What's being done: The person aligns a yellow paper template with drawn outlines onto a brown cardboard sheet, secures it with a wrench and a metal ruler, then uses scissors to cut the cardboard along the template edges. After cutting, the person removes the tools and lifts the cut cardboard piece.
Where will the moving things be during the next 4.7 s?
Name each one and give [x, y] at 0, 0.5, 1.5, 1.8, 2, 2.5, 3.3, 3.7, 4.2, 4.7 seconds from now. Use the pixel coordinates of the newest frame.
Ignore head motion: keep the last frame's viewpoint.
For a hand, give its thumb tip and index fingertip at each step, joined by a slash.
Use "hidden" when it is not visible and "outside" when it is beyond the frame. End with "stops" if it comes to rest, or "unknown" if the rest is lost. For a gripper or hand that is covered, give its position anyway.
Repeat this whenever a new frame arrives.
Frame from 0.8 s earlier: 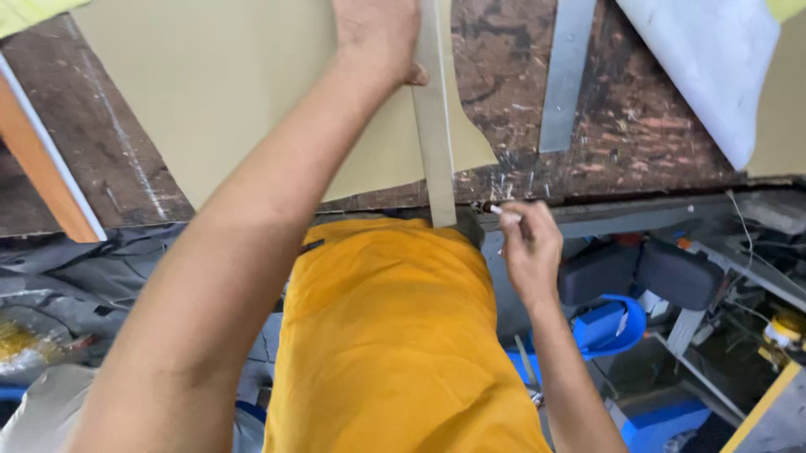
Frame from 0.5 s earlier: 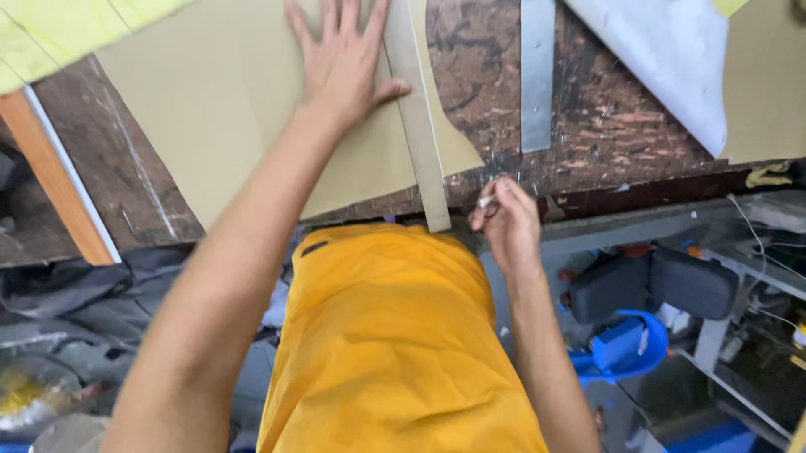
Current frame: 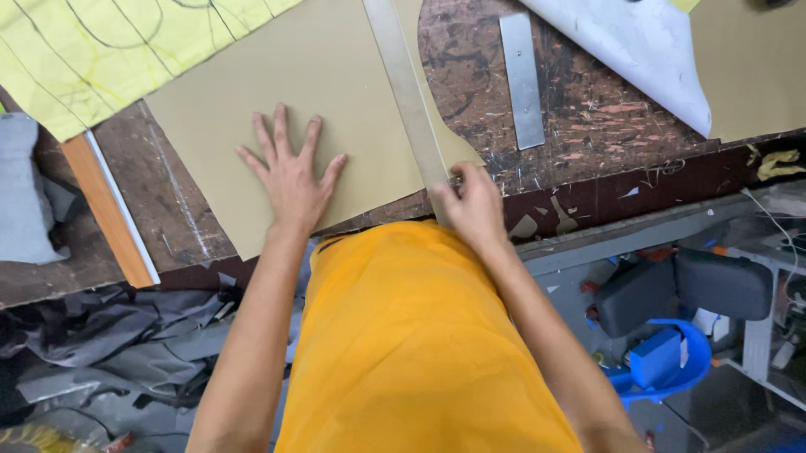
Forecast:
long tan straightedge strip: [401, 76] [445, 47] outside [472, 12] stops
yellow paper template: [120, 38] [120, 38] outside [197, 99] [213, 106] [234, 106] [274, 107] [267, 105] [275, 104] [278, 102]
left hand: [347, 160]/[321, 119] [379, 169]/[355, 112] [196, 74]/[188, 71] [316, 171]/[309, 169] [333, 188]/[321, 169] [293, 167]/[263, 114] [313, 162]/[284, 109] [320, 159]/[295, 106] [311, 159]/[284, 105] [382, 142]/[374, 81]
right hand: [442, 185]/[455, 166] [475, 172]/[498, 151] [519, 98]/[546, 73] [437, 115]/[447, 100] [393, 143]/[409, 117] [401, 147]/[399, 121] [420, 142]/[421, 121] [384, 158]/[387, 116] [379, 160]/[383, 111] [383, 156]/[385, 107]

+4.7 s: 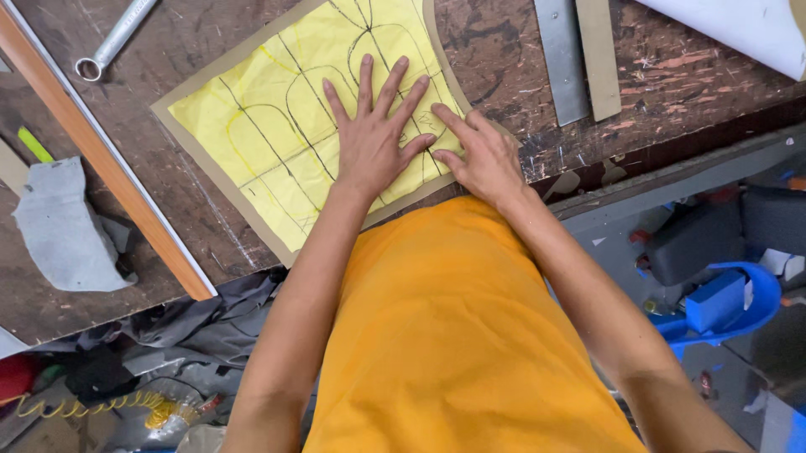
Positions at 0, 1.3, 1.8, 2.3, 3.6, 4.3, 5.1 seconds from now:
left hand: [433, 145]/[421, 83] [438, 172]/[425, 81] [388, 148]/[364, 93] [233, 137]/[188, 102] [250, 133]/[210, 97] [380, 164]/[356, 94] [414, 118]/[412, 77]
right hand: [436, 161]/[436, 110] [487, 181]/[486, 151] [443, 173]/[440, 128] [438, 178]/[436, 133] [486, 168]/[488, 139] [505, 139]/[518, 114] [460, 153]/[461, 124]

